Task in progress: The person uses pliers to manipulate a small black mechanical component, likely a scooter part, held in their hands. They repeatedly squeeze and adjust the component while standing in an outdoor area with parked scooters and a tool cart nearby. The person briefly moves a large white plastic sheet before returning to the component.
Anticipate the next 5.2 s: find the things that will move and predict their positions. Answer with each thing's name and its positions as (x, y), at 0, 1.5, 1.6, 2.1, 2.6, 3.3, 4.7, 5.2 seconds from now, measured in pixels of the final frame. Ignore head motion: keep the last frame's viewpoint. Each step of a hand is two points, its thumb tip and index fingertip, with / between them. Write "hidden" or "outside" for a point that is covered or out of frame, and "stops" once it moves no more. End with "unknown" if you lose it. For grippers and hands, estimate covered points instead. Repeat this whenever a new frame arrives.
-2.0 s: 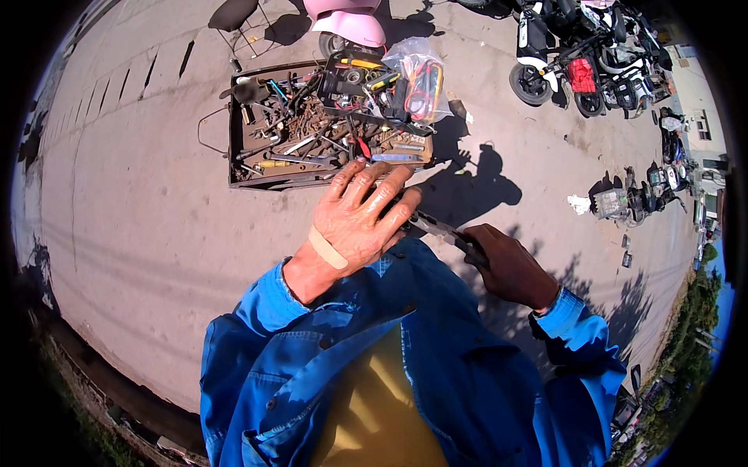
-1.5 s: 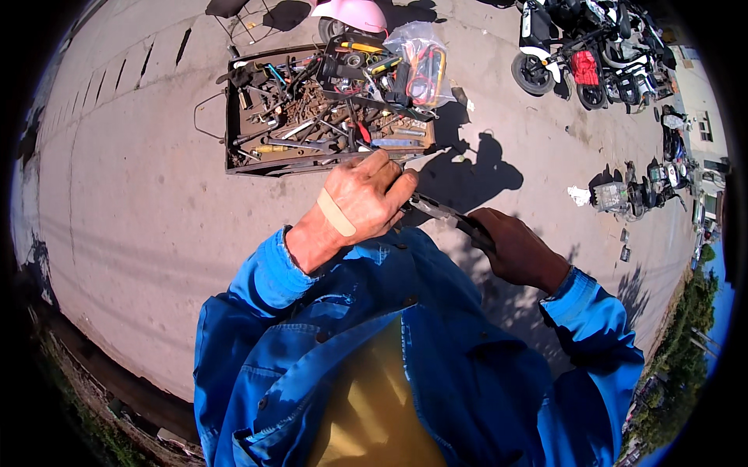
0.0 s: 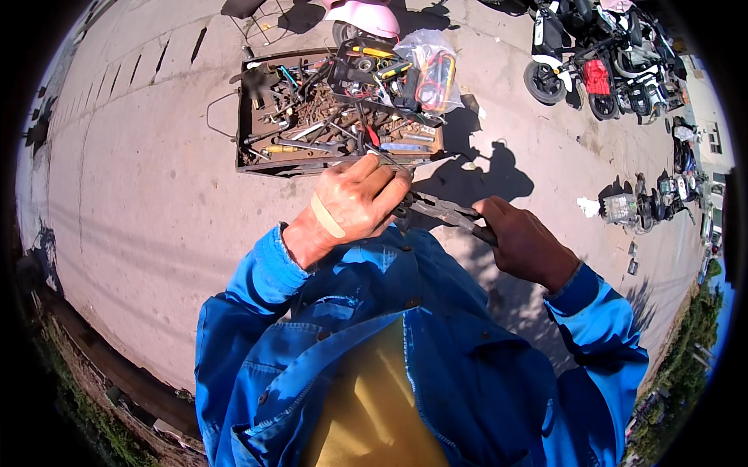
small black mechanical component: (397, 203) (366, 165) (369, 163) (397, 163) (389, 190) (357, 185) hidden hidden
metal pliers: (448, 214) (512, 187) (529, 190) (545, 238) (454, 183) (390, 154) stops
white woven plastic sheet: hidden (425, 180) (425, 180) (425, 180) (425, 180) (425, 180) (411, 124) (484, 108)
left hand: (385, 206)/(405, 174) (358, 153)/(370, 130) (356, 153)/(365, 131) (388, 148)/(402, 138) (379, 177)/(390, 165) (342, 172)/(358, 164) (387, 243)/(380, 242) (424, 222)/(417, 227)
right hand: (486, 234)/(480, 214) (504, 204)/(488, 187) (516, 206)/(502, 187) (524, 242)/(521, 230) (446, 206)/(456, 187) (448, 196)/(450, 195) (391, 180)/(396, 184) (478, 146)/(476, 145)

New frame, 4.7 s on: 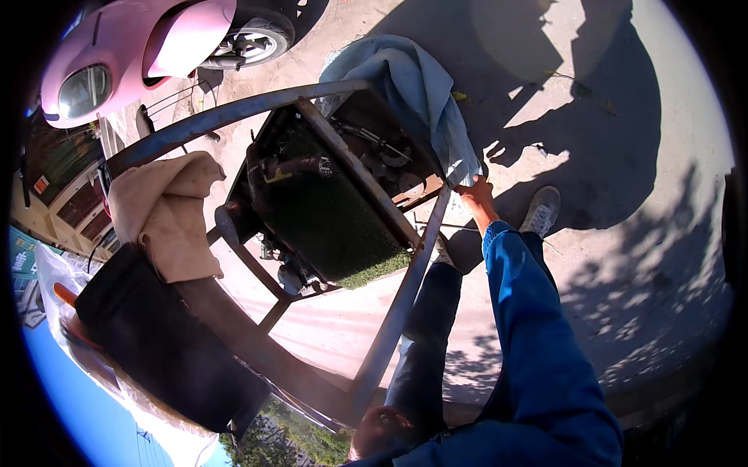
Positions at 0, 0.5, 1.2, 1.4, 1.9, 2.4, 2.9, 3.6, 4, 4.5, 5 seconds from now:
small black mechanical component: hidden hidden (431, 417) (416, 411) (383, 397) (367, 403) (350, 392) hidden hidden hidden hidden
white woven plastic sheet: (415, 91) (449, 58) (528, 100) (532, 91) (485, 138) (514, 102) (577, 147) hidden hidden hidden hidden
left hand: (383, 432)/(392, 410) (395, 451)/(416, 423) (441, 432)/(417, 402) (403, 407)/(381, 378) (386, 409)/(371, 373) (371, 415)/(367, 374) (358, 405)/(348, 371) outside/(337, 464) unknown
right hand: (457, 185)/(471, 180) (576, 74)/(570, 75) (655, 186)/(649, 177) (652, 177)/(649, 173) (622, 181)/(613, 180) (655, 204)/(651, 207) (699, 214)/(696, 212) unknown

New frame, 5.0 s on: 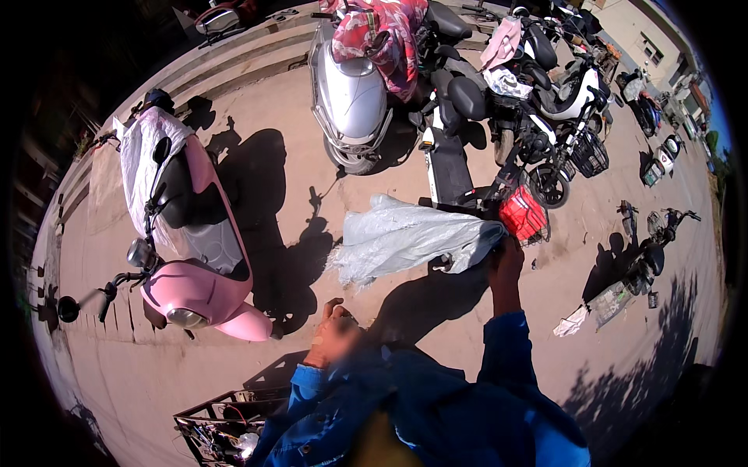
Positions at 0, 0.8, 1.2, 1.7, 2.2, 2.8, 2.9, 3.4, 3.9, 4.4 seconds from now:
small black mechanical component: (345, 328) (443, 194) (476, 141) (518, 94) (568, 48) (544, 97) (538, 108) (504, 90) (467, 136) (451, 119)
white woven plastic sheet: (415, 238) (489, 240) (509, 200) (536, 163) (570, 99) (531, 148) (525, 161) (515, 158) stops
left hand: (353, 334)/(352, 332) (441, 200)/(443, 186) (474, 146)/(478, 130) (515, 93)/(521, 78) (565, 50)/(566, 40) (543, 101)/(545, 92) (536, 111)/(536, 103) (510, 84)/(509, 91) (471, 131)/(476, 139) (453, 113)/(458, 120)
right hand: (504, 237)/(502, 232) (577, 271)/(573, 264) (595, 258)/(590, 256) (618, 225)/(615, 222) (652, 150)/(649, 151) (602, 162)/(603, 167) (586, 171)/(589, 176) (566, 176)/(565, 178) (536, 189)/(530, 195) (537, 183)/(528, 185)

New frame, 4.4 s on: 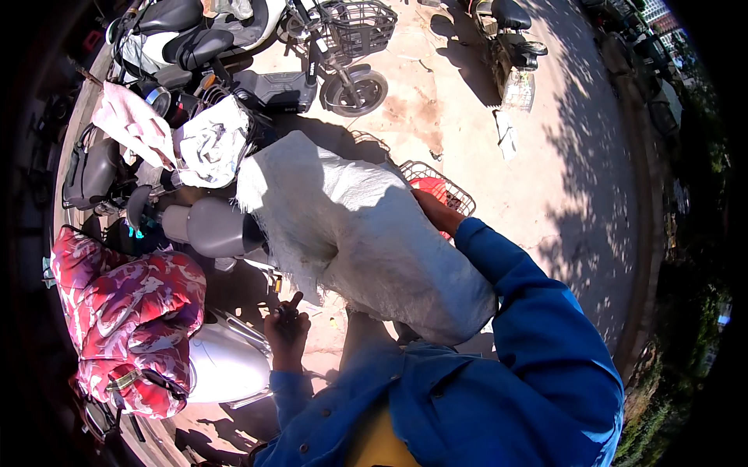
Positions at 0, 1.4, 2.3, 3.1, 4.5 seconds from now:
small black mechanical component: (288, 320) (557, 358) (625, 319) (633, 331) (623, 366)
left hand: (276, 313)/(286, 304) (563, 356)/(565, 346) (631, 312)/(628, 305) (639, 329)/(641, 322) (629, 360)/(632, 353)
right hand: (406, 195)/(395, 198) (543, 374)/(550, 355) (626, 324)/(617, 318) (627, 329)/(633, 325) (615, 368)/(628, 369)

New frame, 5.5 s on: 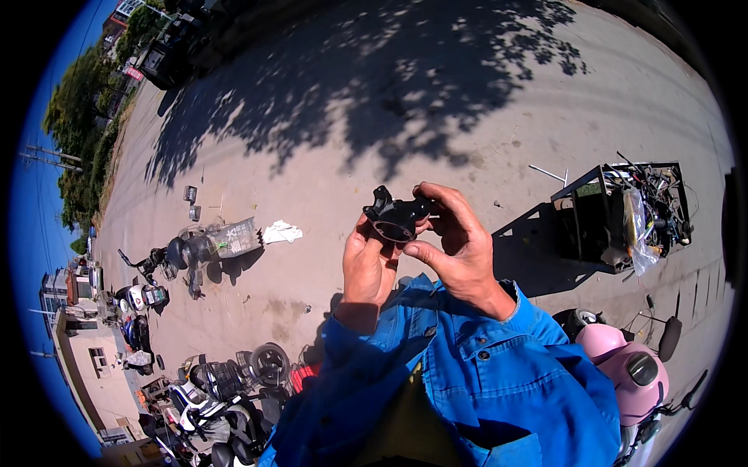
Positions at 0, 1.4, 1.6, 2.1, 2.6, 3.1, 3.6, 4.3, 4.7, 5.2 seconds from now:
small black mechanical component: (395, 217) (432, 205) (430, 205) (430, 207) (427, 213) (430, 221) (431, 220) (426, 218) (412, 218) (412, 219)
left hand: (384, 220)/(398, 206) (399, 205)/(425, 227) (396, 202)/(427, 226) (385, 201)/(422, 231) (381, 205)/(418, 225) (384, 214)/(421, 237) (399, 209)/(415, 222) (402, 230)/(404, 213) (388, 222)/(395, 211) (387, 224)/(389, 211)
right hand: (406, 249)/(422, 188) (436, 195)/(447, 173) (435, 193)/(446, 172) (434, 198)/(438, 173) (432, 209)/(438, 181) (438, 216)/(445, 190) (446, 210)/(447, 191) (437, 216)/(446, 194) (422, 227)/(437, 205) (423, 227)/(433, 208)

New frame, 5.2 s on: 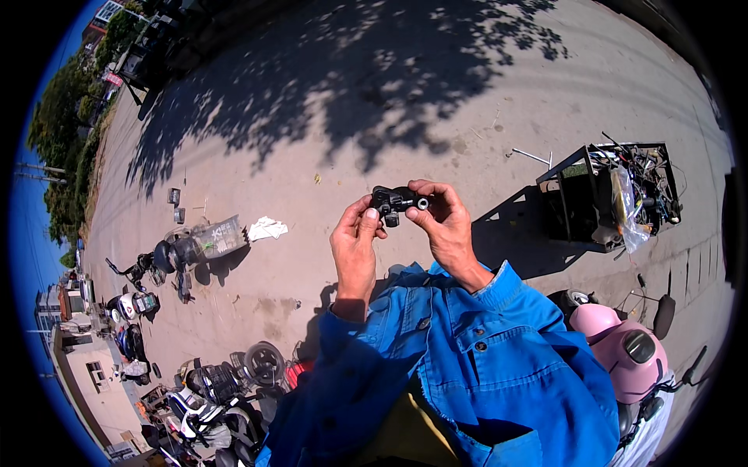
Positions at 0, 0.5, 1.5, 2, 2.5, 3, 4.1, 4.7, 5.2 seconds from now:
small black mechanical component: (397, 203) (397, 204) (401, 199) (410, 195) (414, 198) (410, 207) (410, 218) (410, 213) (416, 211)
left hand: (372, 210)/(373, 197) (371, 206)/(374, 198) (376, 204)/(377, 190) (382, 207)/(381, 190) (386, 215)/(385, 197) (390, 221)/(385, 202) (381, 211)/(379, 207) (379, 204)/(379, 199) (388, 210)/(383, 201)
right hand: (409, 211)/(418, 191) (415, 209)/(416, 189) (421, 206)/(421, 184) (426, 211)/(426, 196) (426, 215)/(434, 204) (423, 216)/(429, 196) (432, 207)/(423, 200) (435, 199)/(420, 194) (438, 195)/(421, 201)

